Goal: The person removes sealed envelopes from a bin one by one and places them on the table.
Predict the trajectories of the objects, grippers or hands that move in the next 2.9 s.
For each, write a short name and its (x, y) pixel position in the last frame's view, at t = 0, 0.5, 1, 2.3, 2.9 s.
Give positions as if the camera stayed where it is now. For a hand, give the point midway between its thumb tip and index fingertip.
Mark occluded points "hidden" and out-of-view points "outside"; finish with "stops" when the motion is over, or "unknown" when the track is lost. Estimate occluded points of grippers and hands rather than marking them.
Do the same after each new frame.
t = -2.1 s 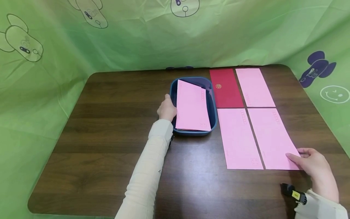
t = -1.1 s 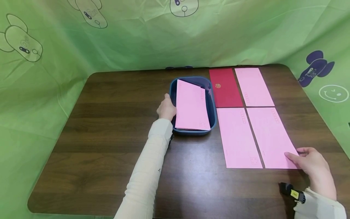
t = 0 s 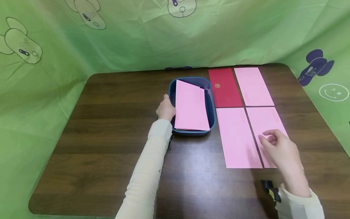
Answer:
right hand: (267, 137) (226, 128) (209, 122) (211, 126) unknown

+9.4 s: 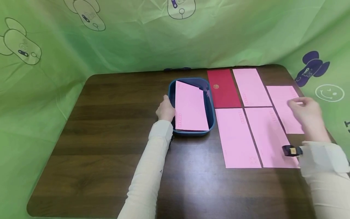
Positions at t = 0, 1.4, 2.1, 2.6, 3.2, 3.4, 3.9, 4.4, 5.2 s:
left hand: (173, 102) (174, 102) (176, 96) (181, 97) (180, 100) (181, 101) (179, 101) (178, 97) (187, 113)
right hand: (287, 101) (215, 105) stops

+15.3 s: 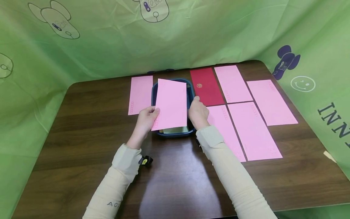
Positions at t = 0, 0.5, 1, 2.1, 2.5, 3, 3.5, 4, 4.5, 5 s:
pink envelope: (171, 105) (173, 106) (175, 103) (171, 105) (152, 105) (133, 118) (134, 131) (142, 141) (144, 146) (143, 145)
left hand: (162, 109) (165, 112) (165, 105) (162, 109) (143, 112) (124, 124) (125, 137) (132, 147) (133, 153) (131, 153)

